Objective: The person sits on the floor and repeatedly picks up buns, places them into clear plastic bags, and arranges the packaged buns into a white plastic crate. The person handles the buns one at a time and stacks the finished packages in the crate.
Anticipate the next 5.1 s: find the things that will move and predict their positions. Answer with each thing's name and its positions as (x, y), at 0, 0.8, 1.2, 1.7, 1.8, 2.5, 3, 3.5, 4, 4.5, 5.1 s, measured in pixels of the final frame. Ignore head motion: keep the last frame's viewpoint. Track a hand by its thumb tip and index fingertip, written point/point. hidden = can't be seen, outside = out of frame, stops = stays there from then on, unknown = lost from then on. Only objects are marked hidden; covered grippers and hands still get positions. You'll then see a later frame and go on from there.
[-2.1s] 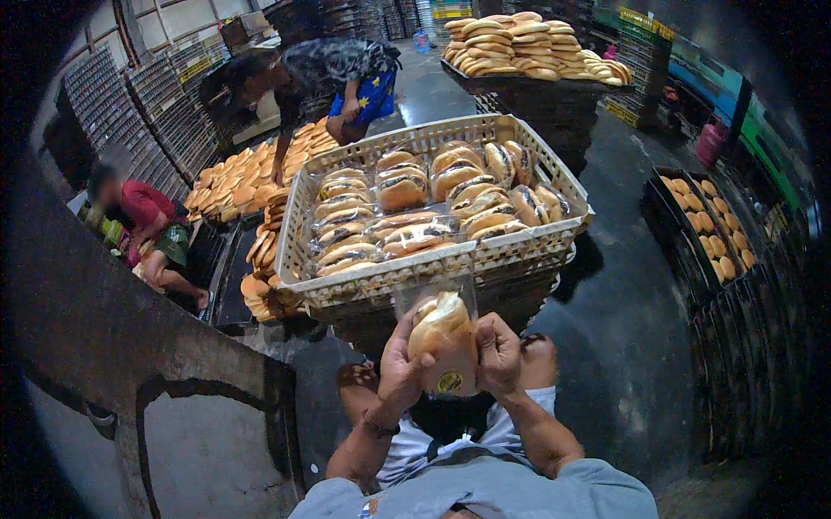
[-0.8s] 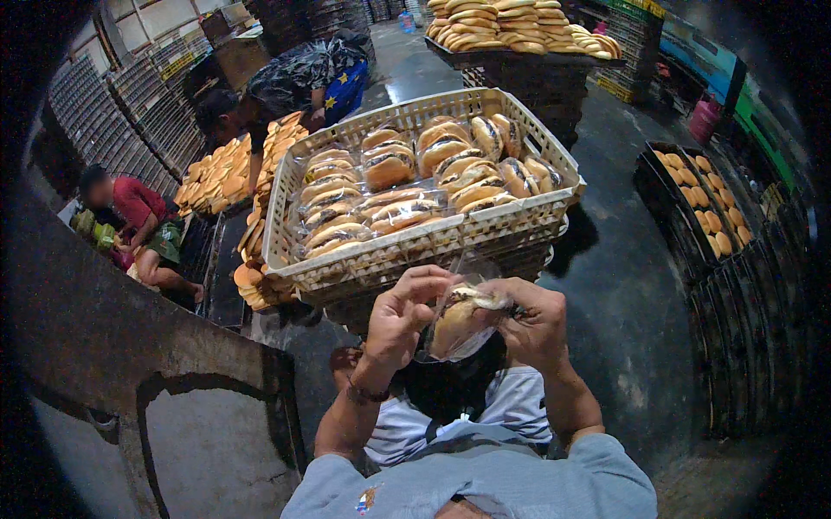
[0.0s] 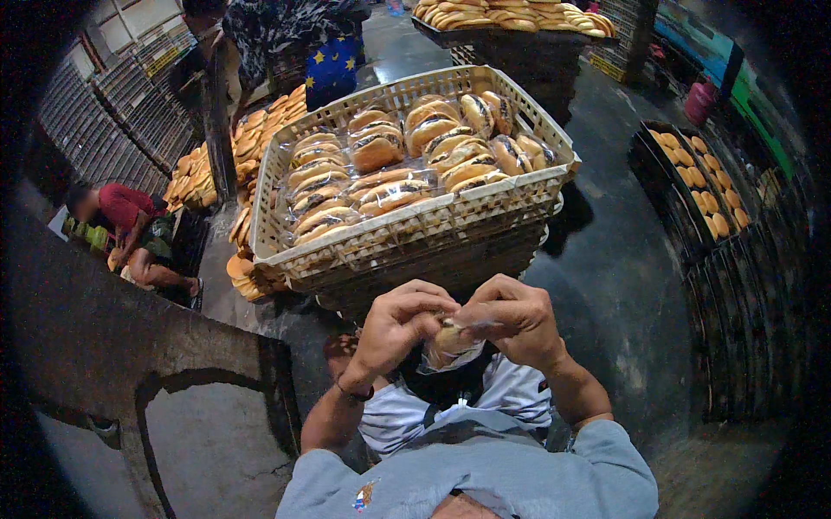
filled bun in clear plastic bag: (451, 343) (462, 333) (465, 300) (434, 166) (434, 193) (454, 274) (448, 342) (414, 359) (423, 360) (453, 260) (441, 256)
left hand: (453, 324)/(452, 309) (459, 308)/(456, 283) (449, 260)/(446, 241) (438, 185)/(438, 161) (436, 231)/(435, 216) (467, 277)/(466, 239) (419, 292)/(446, 299) (383, 309)/(410, 312) (393, 308)/(420, 312) (428, 230)/(449, 219) (412, 235)/(431, 202)
right hand: (468, 336)/(459, 311) (476, 316)/(470, 295) (485, 267)/(470, 245) (462, 165)/(461, 156) (464, 217)/(473, 206) (482, 278)/(483, 264) (549, 340)/(548, 341) (533, 350)/(532, 358) (529, 376)/(533, 379) (585, 286)/(572, 257) (523, 344)/(444, 246)

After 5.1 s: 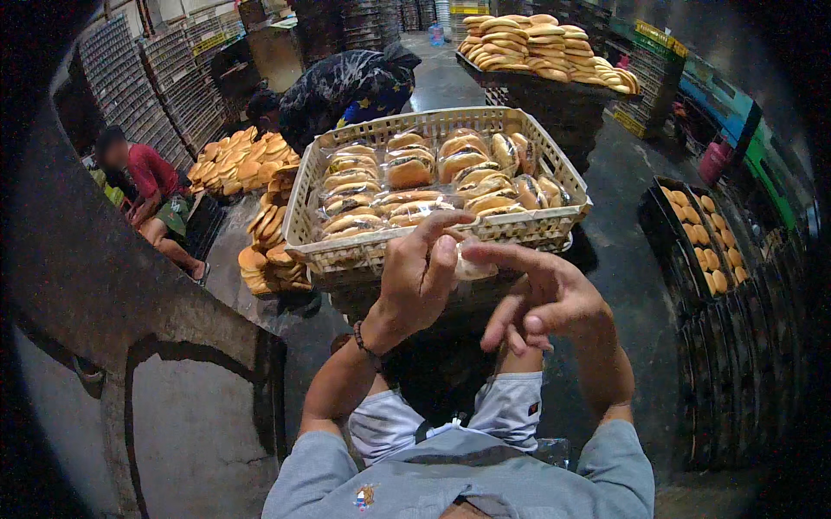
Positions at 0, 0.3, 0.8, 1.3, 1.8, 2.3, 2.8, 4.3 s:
filled bun in clear plastic bag: (470, 259) (467, 268) (470, 269) (477, 242) (546, 152) (404, 158) (419, 168) (416, 188)
filled bun in clear plastic bag: (408, 197) (408, 197) (408, 197) (408, 197) (408, 197) (408, 197) (408, 197) (454, 287)
left hand: (448, 239)/(465, 217) (450, 250)/(461, 218) (453, 251)/(462, 227) (423, 213)/(453, 216) (431, 240)/(430, 225) (404, 204)/(399, 203) (399, 187)/(398, 181) (436, 298)/(424, 260)
right hand: (533, 334)/(472, 253) (504, 314)/(490, 223) (494, 298)/(486, 245) (482, 305)/(493, 257) (557, 182)/(572, 149) (411, 166)/(406, 147) (428, 177)/(417, 163) (480, 290)/(484, 284)

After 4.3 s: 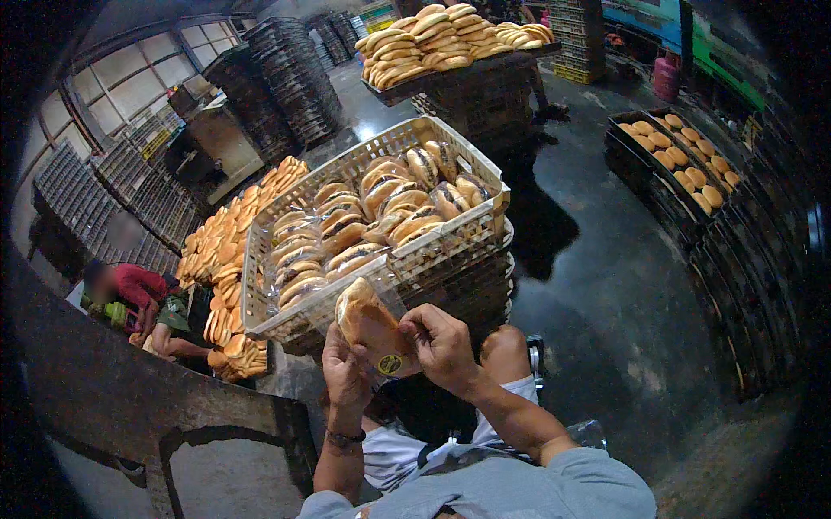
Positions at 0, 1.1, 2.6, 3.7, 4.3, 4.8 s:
filled bun in clear plastic bag: (377, 331) (392, 336) (395, 327) (408, 366) (409, 395) (410, 408)
left hand: (356, 349)/(351, 311) (361, 352)/(364, 308) (367, 321)/(379, 297) (383, 347)/(394, 338) (398, 364)/(404, 367) (376, 352)/(395, 351)
right hand: (402, 327)/(405, 320) (414, 318)/(415, 318) (417, 334)/(440, 283) (424, 349)/(428, 327) (429, 380)/(410, 371) (419, 390)/(413, 371)

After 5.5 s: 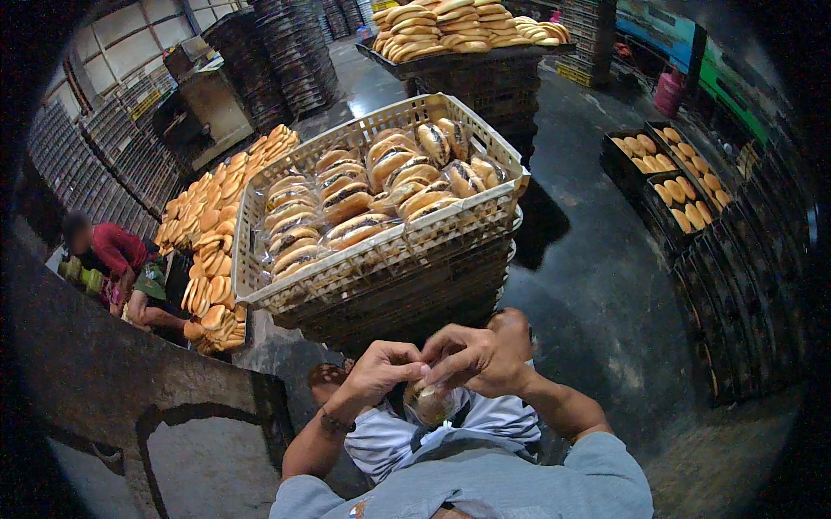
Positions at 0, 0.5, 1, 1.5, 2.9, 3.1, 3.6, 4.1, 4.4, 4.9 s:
filled bun in clear plastic bag: (430, 400) (442, 378) (431, 376) (422, 367) (327, 376) (341, 372) (407, 386) (379, 395) stops
left hand: (424, 369)/(425, 372) (431, 359)/(430, 348) (420, 347)/(418, 333) (403, 348)/(399, 327) (332, 377)/(332, 369) (337, 360)/(341, 345) (367, 349)/(391, 347) (342, 354)/(365, 356) (348, 363)/(366, 361) (347, 358)/(373, 364)
right hand: (438, 387)/(426, 378) (443, 344)/(461, 327) (432, 346)/(452, 340) (422, 345)/(413, 329) (345, 374)/(349, 367) (353, 363)/(356, 357) (506, 320)/(503, 313) (520, 364)/(524, 368) (522, 364)/(524, 367) (518, 372)/(521, 380)

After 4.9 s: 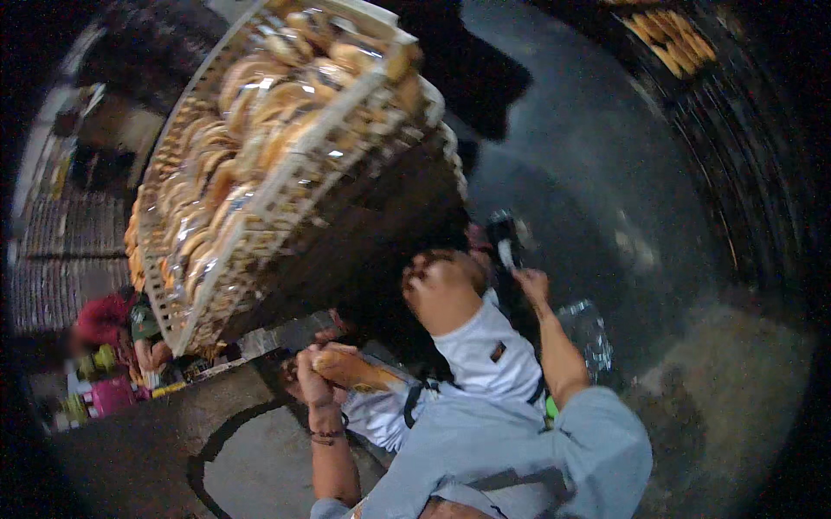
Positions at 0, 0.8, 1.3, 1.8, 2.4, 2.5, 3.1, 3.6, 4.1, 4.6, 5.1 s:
filled bun in clear plastic bag: (356, 371) (358, 372) (357, 375) (357, 376) (359, 373) (361, 373) (357, 355) (284, 344) (276, 371) (284, 366) (286, 323)
left hand: (302, 341)/(332, 336) (302, 343)/(333, 340) (310, 347)/(333, 335) (310, 351)/(333, 338) (313, 345)/(333, 334) (314, 346)/(335, 334) (318, 334)/(335, 315) (257, 336)/(261, 285) (247, 369)/(241, 314) (248, 355)/(259, 321) (242, 323)/(264, 297)
right hand: (514, 269)/(520, 277) (526, 244)/(523, 253) (515, 233)/(511, 242) (513, 239)/(510, 248) (516, 278)/(519, 288) (516, 281)/(519, 289) (517, 259)/(519, 246) (416, 476)/(314, 363) (335, 404)/(276, 324) (343, 360)/(277, 345) (348, 355)/(294, 331)

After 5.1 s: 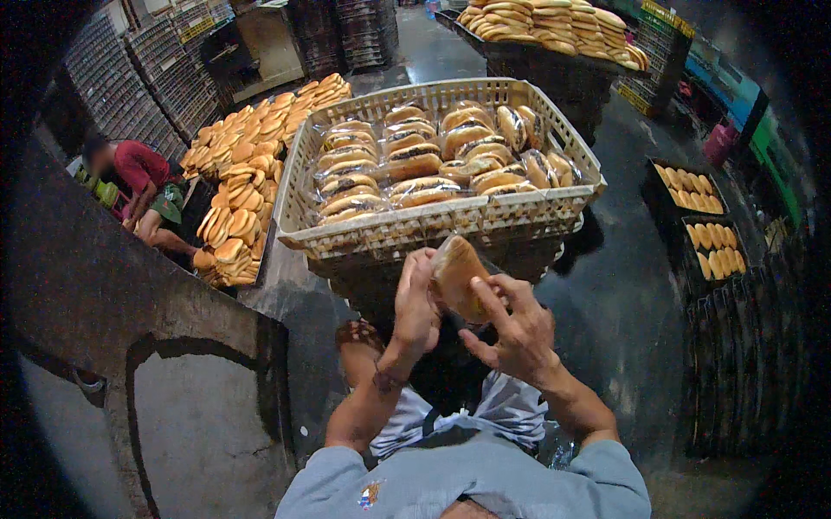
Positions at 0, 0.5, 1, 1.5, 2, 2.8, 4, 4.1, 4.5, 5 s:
filled bun in clear plastic bag: (461, 278) (465, 116) (422, 173) (431, 180) stops
filled bun in clear plastic bag: (425, 191) (425, 191) (425, 191) (425, 191) (416, 153) (393, 175) (453, 283) (455, 285) (453, 295) (459, 302)
left hand: (424, 256)/(442, 254) (409, 270)/(411, 235) (365, 246)/(365, 224) (362, 265)/(361, 243) (361, 271)/(358, 244) (392, 218)/(369, 157) (385, 308)/(388, 290) (379, 306)/(382, 297) (376, 297)/(378, 291) (461, 319)/(446, 268)
right hand: (474, 328)/(477, 282) (461, 158)/(468, 117) (436, 178)/(435, 167) (469, 182)/(468, 176) (446, 120)/(448, 127) (433, 106)/(429, 102) (484, 251)/(490, 236) (484, 252)/(491, 237) (478, 275)/(479, 262) (513, 251)/(514, 224)

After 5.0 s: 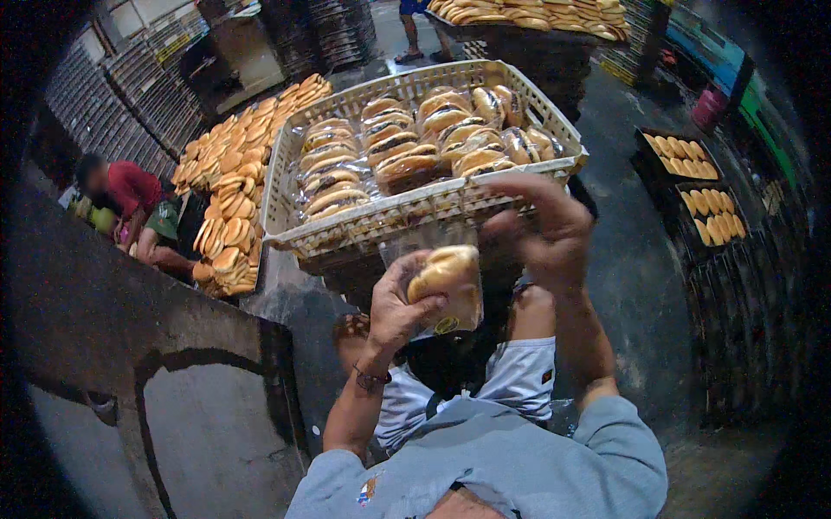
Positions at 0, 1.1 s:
filled bun in clear plastic bag: (445, 285) (455, 271)
left hand: (447, 303)/(430, 253) (442, 283)/(414, 210)
right hand: (487, 228)/(486, 202) (492, 270)/(485, 275)

